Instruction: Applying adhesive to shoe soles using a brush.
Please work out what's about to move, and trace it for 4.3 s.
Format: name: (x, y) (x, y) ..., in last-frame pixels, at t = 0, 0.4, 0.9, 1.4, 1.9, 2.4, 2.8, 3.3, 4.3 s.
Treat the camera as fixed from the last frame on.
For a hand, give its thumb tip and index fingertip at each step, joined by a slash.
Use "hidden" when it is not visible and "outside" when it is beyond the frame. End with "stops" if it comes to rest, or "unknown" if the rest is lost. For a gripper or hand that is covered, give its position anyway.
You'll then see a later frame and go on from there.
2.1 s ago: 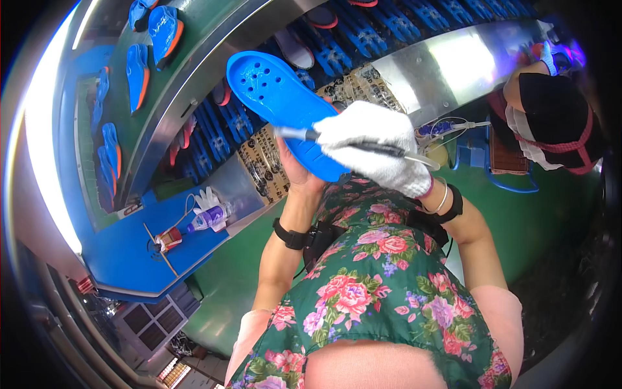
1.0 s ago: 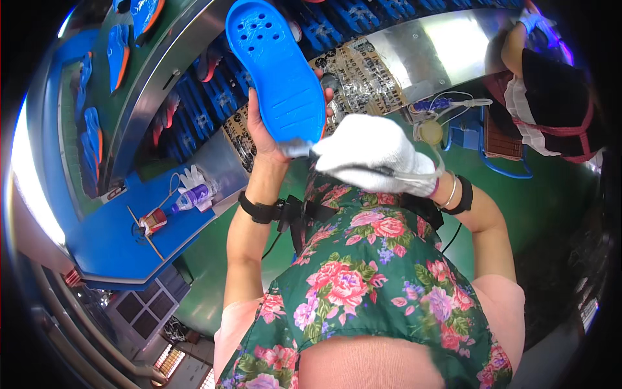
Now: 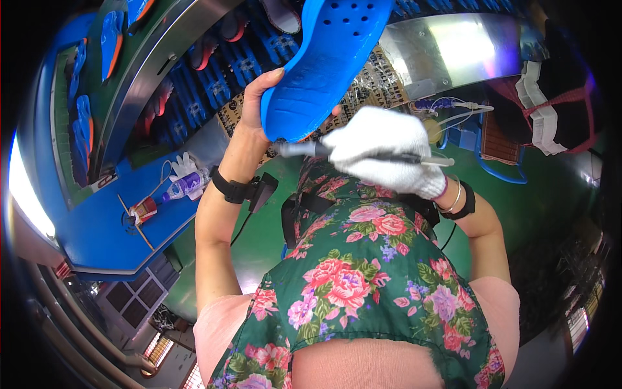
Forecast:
adhesive brush with black handle: (348, 153) (357, 153) (375, 53) (370, 148) (394, 38) (417, 105) (380, 107) (383, 101) (420, 114)
blue shoe sole with orange edge: (326, 60) (315, 60) (321, 72) (301, 51) (334, 48) (274, 23) outside outside outside
left hand: (271, 66)/(333, 67) (270, 64)/(331, 62) (277, 73)/(329, 71) (259, 65)/(322, 52) (277, 70)/(341, 55) (213, 75)/(287, 28) outside outside (250, 20)/(223, 3)
right hand: (343, 167)/(337, 161) (345, 155)/(341, 147) (362, 72)/(352, 62) (351, 154)/(345, 147) (388, 49)/(384, 30) (412, 115)/(409, 99) (373, 111)/(368, 98) (375, 106)/(370, 94) (408, 115)/(409, 103)

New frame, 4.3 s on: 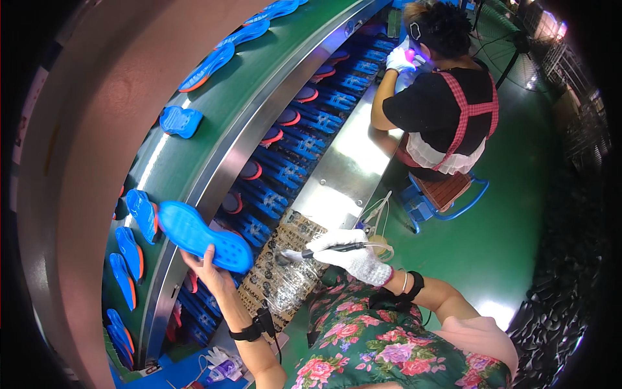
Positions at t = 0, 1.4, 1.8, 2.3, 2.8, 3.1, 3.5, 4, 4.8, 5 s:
adhesive brush with black handle: (326, 250) (259, 290) (270, 302) (275, 292) (289, 316) (292, 313) (304, 319) (306, 302) (302, 279) (296, 274)
blue shoe sole with orange edge: (204, 238) (252, 277) (249, 285) (240, 291) (226, 287) (230, 284) (241, 276) (263, 277) (269, 276) (265, 278)
left hand: (212, 248)/(193, 238) (230, 292)/(253, 262) (222, 296)/(247, 266) (210, 299)/(245, 266) (202, 302)/(238, 271) (200, 297)/(233, 264) (205, 280)/(252, 254) (230, 265)/(279, 259) (260, 285)/(279, 267) (262, 289)/(284, 262)
right hand: (319, 257)/(314, 250) (265, 290)/(250, 286) (271, 305)/(258, 299) (280, 308)/(268, 304) (289, 322)/(277, 321) (293, 319)/(280, 318) (308, 327)/(291, 327) (302, 311)/(295, 311) (302, 283)/(296, 279) (300, 280)/(293, 276)

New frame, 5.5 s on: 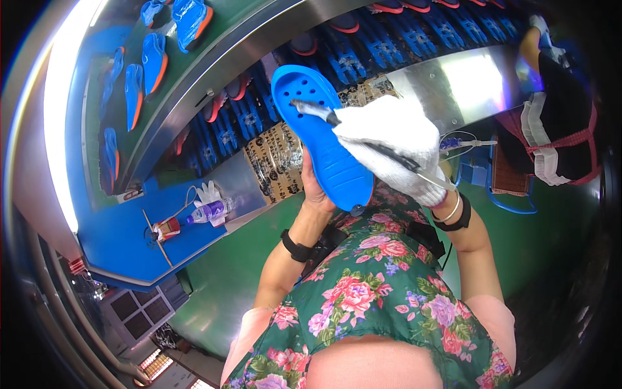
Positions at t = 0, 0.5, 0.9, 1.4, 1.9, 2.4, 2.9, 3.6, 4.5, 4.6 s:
adhesive brush with black handle: (352, 131) (353, 139) (359, 140) (353, 178) (365, 178) (364, 205) (365, 217) (363, 212) (387, 103) (382, 113)
blue shoe sole with orange edge: (324, 139) (325, 143) (312, 133) (308, 116) (301, 123) (307, 116) (328, 123) (331, 117) (345, 130) (342, 130)
left hand: (300, 146)/(336, 128) (305, 152)/(338, 132) (287, 137)/(326, 110) (277, 129)/(328, 102) (268, 128)/(322, 104) (271, 122)/(330, 107) (285, 128)/(344, 113) (291, 113)/(349, 101) (310, 134)/(358, 130) (305, 134)/(351, 129)
right hand: (357, 148)/(348, 131) (351, 157)/(343, 140) (352, 156)/(348, 141) (348, 189)/(339, 181) (358, 195)/(349, 186) (357, 214)/(348, 209) (363, 225)/(354, 220) (363, 219)/(355, 212) (382, 110)/(373, 103) (377, 127)/(367, 120)

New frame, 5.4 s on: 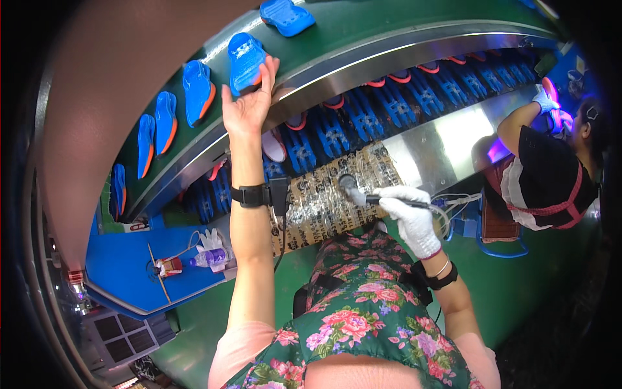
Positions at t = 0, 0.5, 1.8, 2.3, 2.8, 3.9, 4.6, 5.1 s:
adhesive brush with black handle: (383, 199) (384, 206) (393, 194) (363, 193) (344, 224) (358, 235) (358, 254) (356, 261)
blue shoe sole with orange edge: (247, 63) (238, 74) stops
blue shoe sole with orange edge: (287, 17) (287, 17) (350, 188) (353, 207) (335, 205) (311, 195) (329, 190) (344, 194)
left hand: (219, 81)/(259, 58) (280, 44)/(290, 45) (290, 188)/(351, 170) (313, 194)/(351, 173) (292, 199)/(336, 180) (269, 187)/(329, 192) (277, 165)/(339, 172) (305, 157)/(358, 177)
right hand: (383, 205)/(380, 193) (379, 207)/(375, 199) (391, 202)/(391, 190) (363, 210)/(359, 197) (347, 234)/(338, 223) (351, 250)/(346, 241) (354, 268)/(346, 261) (356, 270)/(349, 266)

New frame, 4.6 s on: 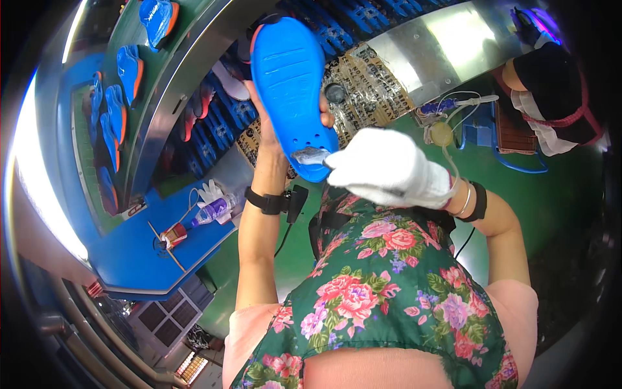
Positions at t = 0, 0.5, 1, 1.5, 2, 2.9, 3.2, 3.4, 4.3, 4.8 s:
adhesive brush with black handle: (350, 171) (350, 181) (381, 92) (388, 113) (380, 98) (365, 109) (362, 133) (364, 126) (381, 140) (383, 162)
blue shoe sole with orange edge: (294, 97) (321, 99) (323, 106) (331, 94) (335, 89) (320, 89) (305, 76) (301, 68) (316, 68) (357, 74)
left hand: (233, 90)/(307, 75) (265, 72)/(338, 79) (305, 100)/(327, 88) (289, 116)/(327, 94) (301, 99)/(357, 75) (292, 101)/(341, 68) (282, 97)/(344, 58) (277, 86)/(337, 49) (274, 81)/(345, 56) (305, 65)/(372, 67)
right hand: (349, 190)/(334, 183) (353, 192)/(341, 189) (362, 100)/(357, 92) (370, 121)/(366, 111) (377, 110)/(370, 93) (363, 128)/(354, 106) (361, 137)/(356, 123) (359, 143)/(350, 130) (379, 156)/(373, 149) (389, 177)/(376, 173)

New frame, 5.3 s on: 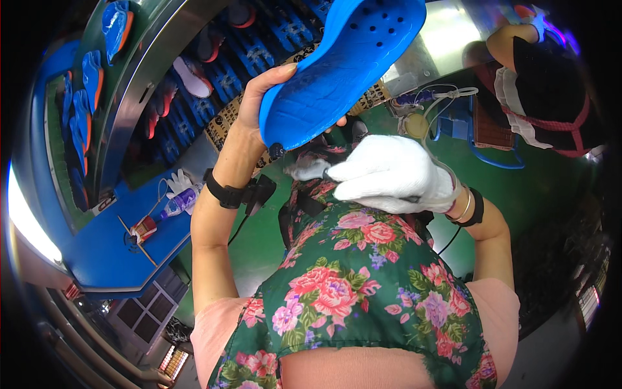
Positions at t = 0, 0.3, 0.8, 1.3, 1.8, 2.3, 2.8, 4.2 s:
adhesive brush with black handle: (348, 180) (346, 173) (373, 101) (355, 142) (363, 100) (365, 135) (395, 144) (414, 114)
blue shoe sole with orange edge: (335, 70) (323, 65) (318, 63) (310, 79) (298, 67) (309, 70) (269, 58) outside
left hand: (281, 63)/(338, 68) (267, 60)/(335, 57) (270, 57)/(336, 55) (272, 82)/(325, 72) (252, 78)/(309, 58) (268, 79)/(328, 61) (206, 93)/(287, 39) unknown
right hand: (354, 189)/(341, 185) (351, 181)/(343, 173) (369, 110)/(365, 95) (350, 138)/(335, 129) (355, 109)/(351, 93) (355, 138)/(350, 124) (388, 151)/(389, 136) (398, 110)/(398, 101)

